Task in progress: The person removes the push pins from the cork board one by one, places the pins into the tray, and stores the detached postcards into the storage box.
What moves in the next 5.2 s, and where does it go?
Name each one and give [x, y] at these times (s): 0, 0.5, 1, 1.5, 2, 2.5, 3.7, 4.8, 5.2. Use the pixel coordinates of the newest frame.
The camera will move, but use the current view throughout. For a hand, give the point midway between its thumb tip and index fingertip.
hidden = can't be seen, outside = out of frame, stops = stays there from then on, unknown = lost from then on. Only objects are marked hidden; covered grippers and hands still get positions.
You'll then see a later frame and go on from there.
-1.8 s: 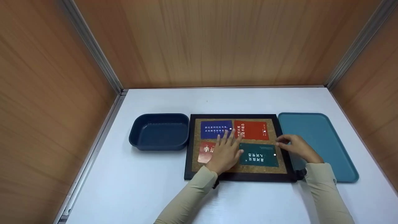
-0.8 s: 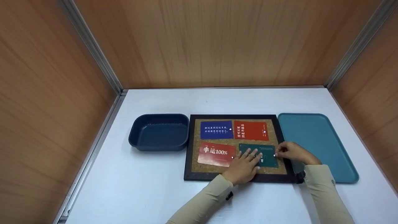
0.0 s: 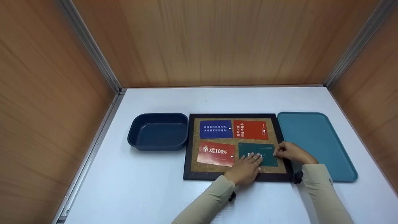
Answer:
small metal push pin: [274, 155] [274, 155] [274, 155] [274, 155] [274, 154] [274, 155] [276, 152] [287, 145] [292, 142]
right hand: [271, 155] [271, 154] [272, 155] [272, 155] [272, 155] [273, 155] [274, 152] [286, 144] [291, 142]

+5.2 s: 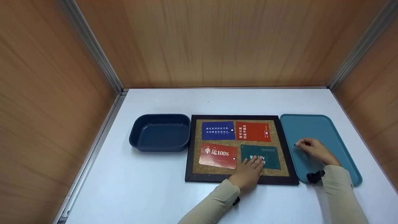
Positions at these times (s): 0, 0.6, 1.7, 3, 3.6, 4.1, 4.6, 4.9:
small metal push pin: [295, 145] [302, 144] [310, 147] stops
right hand: [294, 144] [300, 143] [309, 146] [311, 148] [312, 145] [308, 141] [302, 137] [297, 137]

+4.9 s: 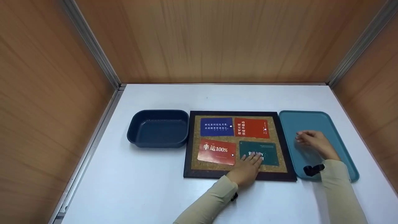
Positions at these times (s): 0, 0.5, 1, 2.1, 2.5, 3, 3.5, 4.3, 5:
right hand: [295, 133] [288, 134] [282, 135] [275, 137] [274, 137] [273, 138] [273, 138] [270, 144] [270, 149]

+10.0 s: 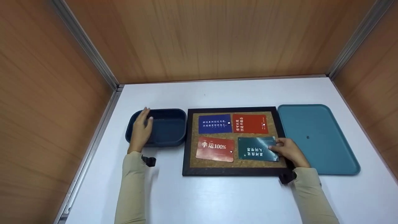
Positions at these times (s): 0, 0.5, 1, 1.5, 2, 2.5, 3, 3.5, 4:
dark green postcard: [258, 149] [258, 148] [258, 148] [258, 149] [258, 149] [258, 149] [258, 146] [255, 139] [249, 134]
left hand: [148, 112] [128, 117] [124, 122] [124, 126] stops
right hand: [268, 145] [268, 144] [268, 144] [268, 144] [269, 143] [268, 145] [269, 142] [266, 136] [260, 131]

